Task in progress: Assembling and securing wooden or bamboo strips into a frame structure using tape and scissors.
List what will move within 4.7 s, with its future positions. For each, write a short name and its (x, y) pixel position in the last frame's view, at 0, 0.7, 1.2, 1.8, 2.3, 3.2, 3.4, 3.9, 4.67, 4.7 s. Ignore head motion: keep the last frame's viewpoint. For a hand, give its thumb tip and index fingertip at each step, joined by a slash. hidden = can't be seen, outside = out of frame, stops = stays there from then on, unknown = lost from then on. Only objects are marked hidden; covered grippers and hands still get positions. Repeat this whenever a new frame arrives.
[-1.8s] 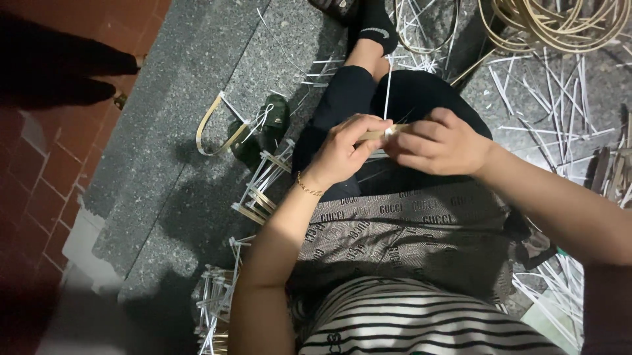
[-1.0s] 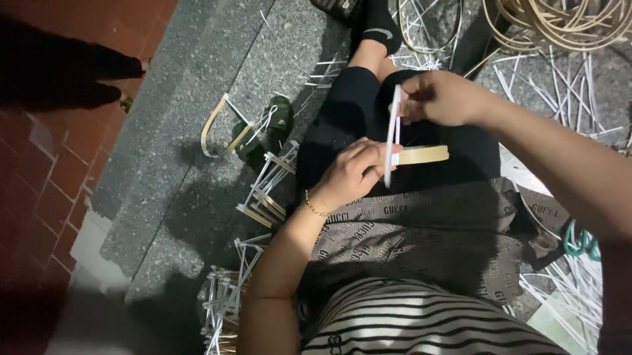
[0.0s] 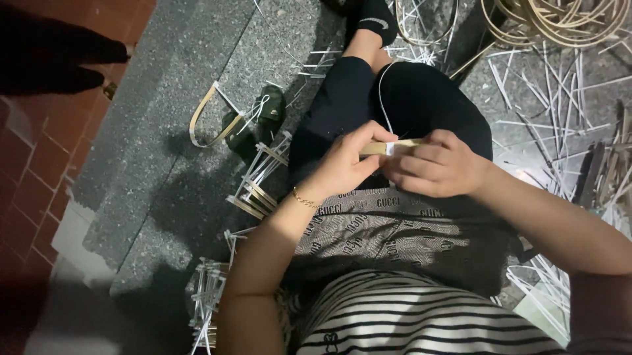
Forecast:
white binding strip: (382, 104) (394, 126) (369, 95) (441, 81) (420, 192) (434, 79) (437, 89) (403, 187) (371, 84) (373, 98)
left hand: (383, 156)/(390, 139) (390, 163)/(389, 146) (385, 154)/(390, 135) (397, 166)/(401, 142) (387, 156)/(392, 141) (396, 166)/(403, 147) (391, 160)/(398, 143) (391, 158)/(392, 137) (384, 155)/(387, 140) (383, 154)/(386, 138)
right hand: (400, 165)/(390, 169) (396, 117)/(399, 124) (428, 148)/(424, 142) (398, 118)/(404, 124) (438, 168)/(433, 161) (464, 53)/(463, 51) (499, 33)/(504, 47) (402, 176)/(423, 174) (416, 25)/(432, 29) (418, 37)/(438, 43)

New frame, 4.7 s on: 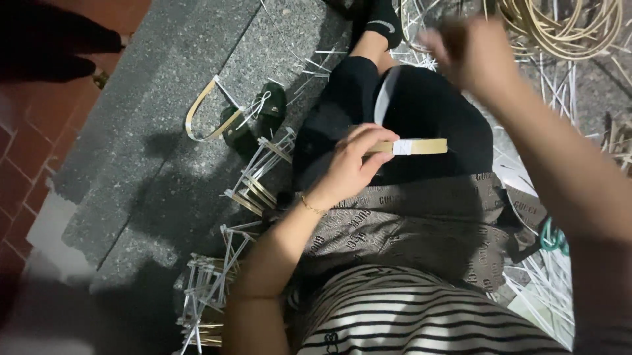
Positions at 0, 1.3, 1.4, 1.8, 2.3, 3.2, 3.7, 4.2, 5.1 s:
curved bamboo frame with white crossbars: (403, 147) (405, 151) (401, 149) (403, 148) (407, 158) (396, 153) stops
white binding strip: (383, 99) (432, 102) (417, 113) (441, 182) (500, 129) (478, 55) (449, 31) (465, 63) (437, 53)
left hand: (389, 154)/(393, 139) (400, 162)/(406, 142) (400, 160)/(405, 145) (405, 160)/(411, 143) (408, 166)/(403, 151) (414, 164)/(401, 136) (417, 165)/(397, 134) (416, 165)/(395, 139) (416, 165)/(396, 139)
right hand: (427, 45)/(445, 52) (467, 100)/(475, 105) (437, 165)/(438, 157) (432, 157)/(436, 150) outside (421, 139)/(421, 117) (413, 138)/(413, 117) (414, 147)/(412, 133) (413, 152)/(407, 141)

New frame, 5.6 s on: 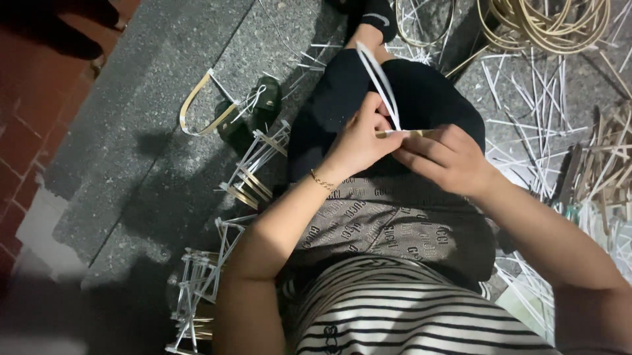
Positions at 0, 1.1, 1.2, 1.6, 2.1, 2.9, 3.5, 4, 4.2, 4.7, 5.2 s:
curved bamboo frame with white crossbars: (397, 133) (392, 137) (388, 130) (411, 93) (426, 179) (429, 147) (414, 135) (420, 148) (426, 156) (448, 173) (442, 161)
white binding strip: (380, 84) (483, 215) (469, 130) (552, 111) (524, 201) (494, 49) (415, 98) (382, 149) (395, 152) (405, 186) (408, 179)
left hand: (403, 135)/(383, 114) (397, 136)/(385, 116) (401, 151)/(383, 154) (421, 127)/(429, 114) (413, 172)/(424, 151) (371, 73)/(375, 66) (371, 139)/(376, 138) (374, 145)/(377, 142) (385, 150)/(386, 147) (393, 155)/(394, 152) (395, 155)/(398, 154)
right hand: (409, 162)/(398, 153) (425, 125)/(429, 117) (436, 117)/(446, 108) (496, 118)/(493, 115) (476, 193)/(472, 178) (568, 92)/(578, 75) (434, 159)/(426, 146) unknown

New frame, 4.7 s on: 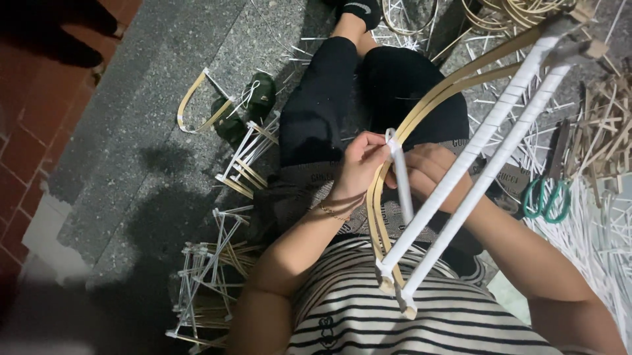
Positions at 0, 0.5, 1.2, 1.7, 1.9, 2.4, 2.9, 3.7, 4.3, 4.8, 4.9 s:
curved bamboo frame with white crossbars: (444, 163) (439, 151) (437, 128) (456, 148) (424, 114) (445, 135) (460, 156) (434, 141) (433, 169) (392, 177) (385, 165)
white binding strip: (401, 177) (404, 170) (444, 180) (448, 218) (444, 208) (406, 143) (441, 126) (409, 152) (418, 159) (453, 140) (445, 137)
left hand: (388, 146)/(390, 144) (391, 147)/(394, 146) (393, 150)/(395, 150) (412, 151)/(417, 149) (413, 156)/(410, 149) (411, 158)/(407, 155) (396, 152)/(396, 147) (389, 148)/(390, 145) (405, 158)/(407, 152) (405, 163)/(409, 154) (408, 163)/(413, 154)
right hand: (402, 180)/(399, 169) (410, 173)/(404, 162) (410, 153)/(409, 135) (430, 158)/(440, 146) (433, 154)/(439, 143) (478, 132)/(480, 126) (461, 150)/(463, 139) (464, 161)/(469, 137) (444, 155)/(442, 151) (436, 162)/(451, 154) (452, 145)/(460, 145)

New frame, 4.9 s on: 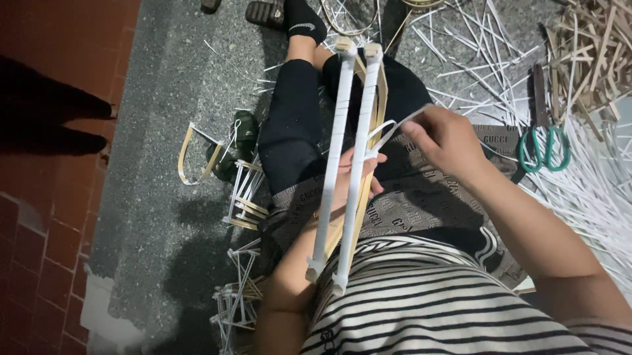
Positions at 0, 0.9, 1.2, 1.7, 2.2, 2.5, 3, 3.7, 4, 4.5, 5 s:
curved bamboo frame with white crossbars: (354, 168) (325, 209) (417, 235) (406, 161) (365, 111) (365, 111) (374, 95) (329, 95) (321, 93) (312, 94) (320, 93)
white binding strip: (395, 126) (420, 102) (408, 119) (481, 182) (450, 139) (461, 148) (456, 143) hidden hidden hidden hidden
green-handled scissors: (542, 130) (542, 130) (542, 130) (538, 128) (516, 203) (477, 193) (504, 184) (563, 166) stops
white binding strip: hidden hidden hidden hidden hidden hidden hidden hidden hidden (430, 102) (449, 77)
left hand: (373, 160)/(378, 148) (380, 175)/(386, 172) (405, 175)/(402, 177) (406, 160)/(412, 158) (393, 143)/(403, 140) (400, 153)/(413, 142) (382, 143)/(388, 126) (304, 125)/(300, 105) (291, 119)/(290, 99) (282, 121)/(280, 99) (294, 119)/(291, 99)
right hand: (403, 132)/(413, 129) (433, 115)/(434, 131) (483, 124)/(482, 135) (533, 159)/(552, 120) (519, 213)/(528, 186) (471, 211)/(489, 178) (490, 195)/(509, 177) (443, 119)/(450, 104) (433, 123)/(442, 114) (430, 114)/(428, 101) (448, 74)/(447, 71)

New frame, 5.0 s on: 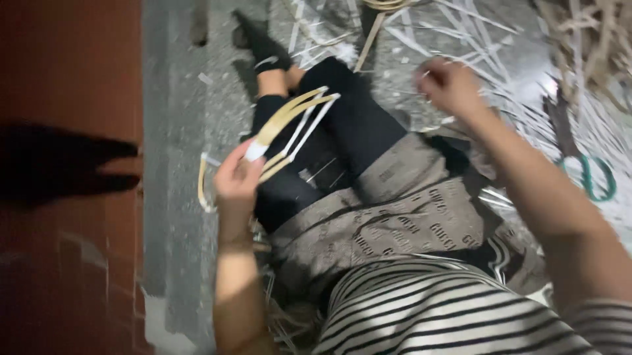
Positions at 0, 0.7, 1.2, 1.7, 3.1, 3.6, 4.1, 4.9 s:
curved bamboo frame with white crossbars: (282, 131) (297, 169) (304, 165) (301, 168) (295, 173) (304, 170) (296, 170) (303, 172)
white binding strip: (420, 84) (275, 116) (283, 97) (287, 105) (357, 192) (263, 125) (296, 198) (267, 129)
left hand: (260, 162)/(255, 143) (273, 170)/(287, 161) (281, 171)/(286, 175) (284, 171)/(289, 181) (287, 185)/(283, 169) (288, 187)/(284, 176) (287, 182)/(286, 170) (295, 188)/(286, 171)
right hand: (417, 82)/(417, 78) (303, 142)/(302, 141) (301, 128)/(300, 131) (313, 136)/(314, 136) (301, 184)/(307, 185) (283, 154)/(294, 150) (307, 190)/(292, 195) (298, 157)/(306, 161)

